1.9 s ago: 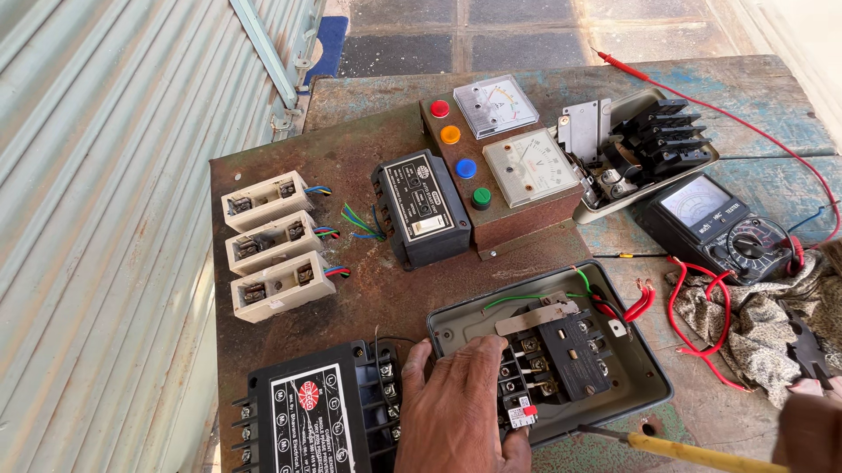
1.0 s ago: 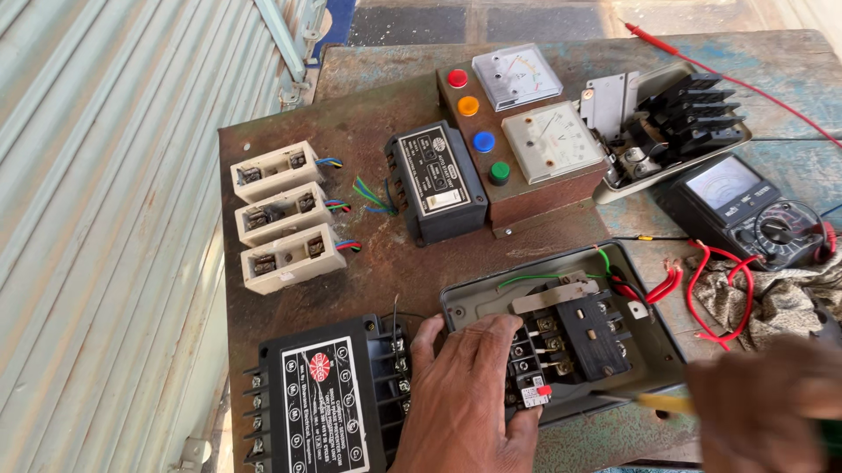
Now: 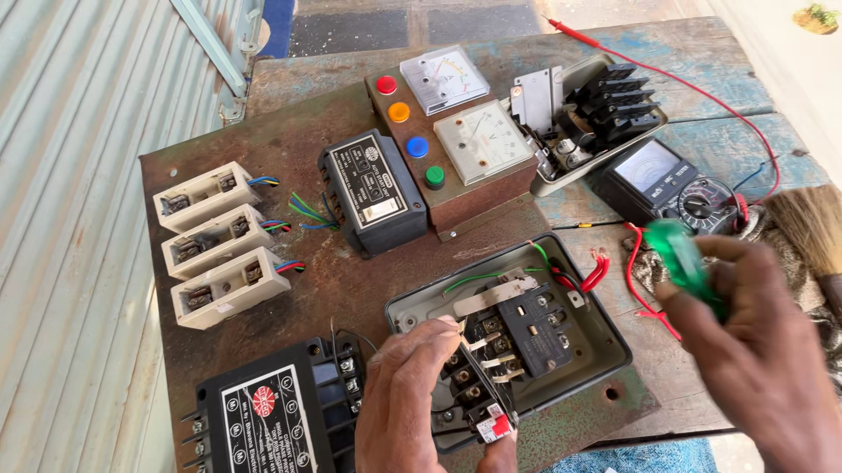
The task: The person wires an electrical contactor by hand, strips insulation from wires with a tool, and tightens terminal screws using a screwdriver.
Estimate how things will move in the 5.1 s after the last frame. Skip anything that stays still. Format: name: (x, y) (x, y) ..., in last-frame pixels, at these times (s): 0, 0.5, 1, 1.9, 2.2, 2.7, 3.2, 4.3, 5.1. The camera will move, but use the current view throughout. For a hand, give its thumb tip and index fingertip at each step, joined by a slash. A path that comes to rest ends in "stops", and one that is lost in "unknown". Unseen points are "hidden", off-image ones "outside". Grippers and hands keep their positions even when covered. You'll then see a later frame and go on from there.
green-handled screwdriver with yellow shaft: (697, 284) (606, 273) (579, 265) (579, 265) (579, 265) hidden hidden hidden (600, 315)
black overload relay with red button: (471, 392) (465, 382) (480, 390) (472, 381) (473, 367) (474, 370) (475, 369) (478, 377) hidden
left hand: (496, 419)/(445, 338) (474, 423)/(452, 325) (488, 439)/(471, 336) (478, 421)/(458, 329) (485, 413)/(457, 324) (485, 415)/(459, 324) (476, 405)/(456, 321) (508, 408)/(471, 328) (569, 347)/(556, 322)
right hand: (670, 281)/(686, 259) (615, 298)/(625, 258) (569, 374)/(569, 329) (556, 368)/(555, 326) (551, 371)/(550, 328) (553, 371)/(551, 329) (636, 298)/(643, 281) unknown

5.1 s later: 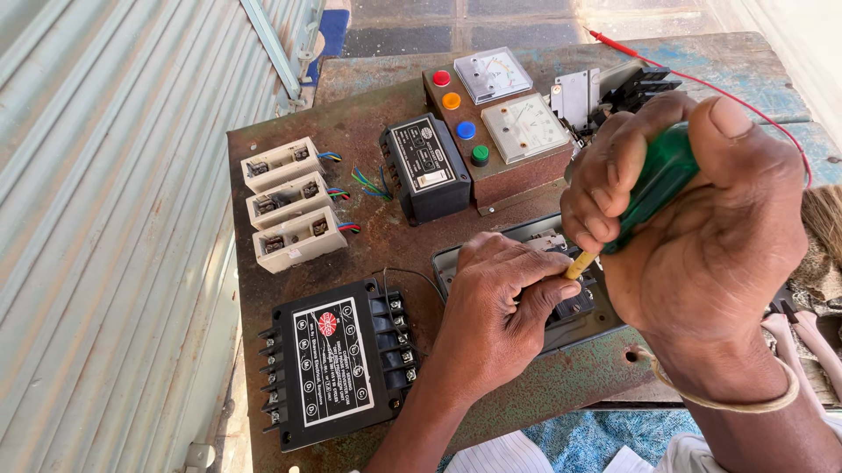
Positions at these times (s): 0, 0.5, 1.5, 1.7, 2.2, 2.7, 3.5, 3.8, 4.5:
green-handled screwdriver with yellow shaft: (605, 242) (604, 245) (613, 214) (589, 242) (583, 236) (590, 239) (588, 229) (583, 193) (575, 213)
left hand: (580, 285)/(570, 266) (579, 288)/(568, 272) (586, 283)/(584, 259) (576, 275)/(578, 266) (567, 285)/(561, 261) (577, 292)/(571, 258) (582, 289)/(564, 258) (559, 259)/(554, 240) (559, 269)/(553, 247)
right hand: (738, 116)/(631, 198) (717, 131)/(637, 159) (671, 77)/(591, 208) (702, 139)/(572, 210) (571, 269)/(561, 236) (579, 272)/(573, 230) (570, 273)/(565, 238) (566, 230)/(558, 202) (558, 246)/(549, 221)

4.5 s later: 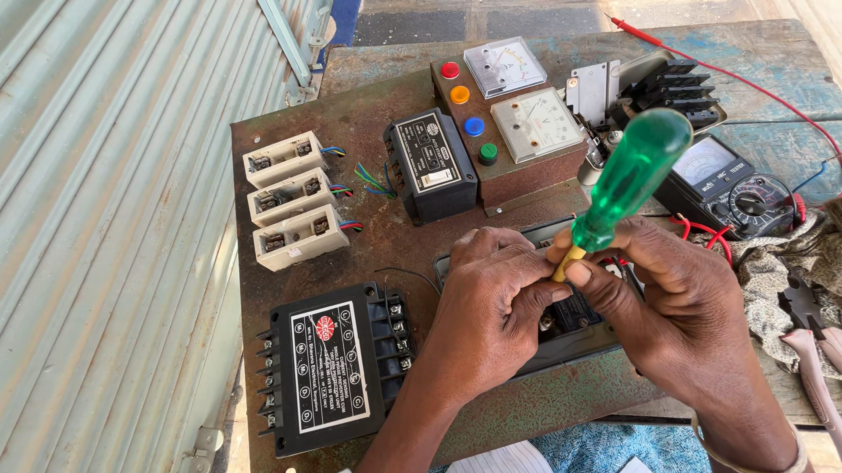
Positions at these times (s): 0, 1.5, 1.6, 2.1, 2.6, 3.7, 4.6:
green-handled screwdriver with yellow shaft: (589, 236) (589, 250) (592, 236) (588, 244) (591, 238) (577, 212) (610, 194)
left hand: (569, 293)/(564, 269) (581, 292)/(575, 276) (582, 285)/(565, 266) (573, 290)/(579, 261) (571, 284)/(566, 255) (548, 266)/(556, 249) (554, 277)/(558, 254)
right hand: (570, 271)/(562, 243) (754, 151)/(580, 227) (636, 204)/(580, 210) (569, 281)/(572, 215) (554, 277)/(549, 239) (536, 248)/(552, 221) (693, 56)/(612, 223)

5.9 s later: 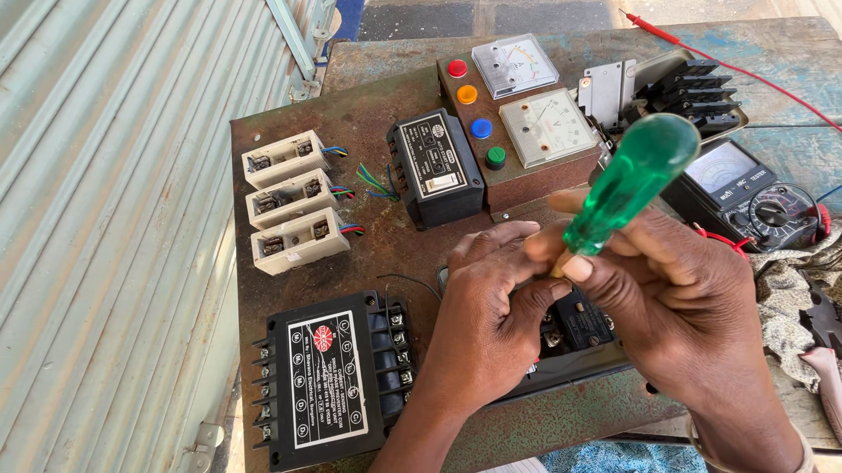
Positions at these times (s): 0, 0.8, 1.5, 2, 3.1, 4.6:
green-handled screwdriver with yellow shaft: (583, 239) (722, 218) (722, 278) (724, 278) (783, 327) (495, 257)
left hand: (567, 282)/(568, 252) (555, 379)/(520, 276) (516, 397)/(497, 284) (512, 394)/(505, 298) (522, 388)/(508, 293) (518, 392)/(509, 291)
right hand: (565, 276)/(566, 200) (664, 261)/(656, 228) (697, 292)/(692, 275) (692, 299)/(695, 283) (787, 298)/(777, 317) (486, 280)/(497, 252)

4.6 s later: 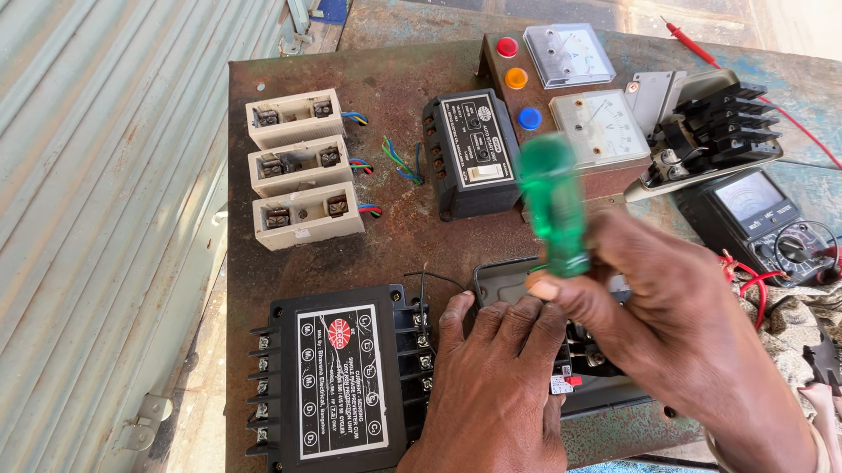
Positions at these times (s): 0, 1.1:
green-handled screwdriver with yellow shaft: (566, 260) (596, 281)
right hand: (552, 285)/(567, 255) (577, 312)/(572, 267)

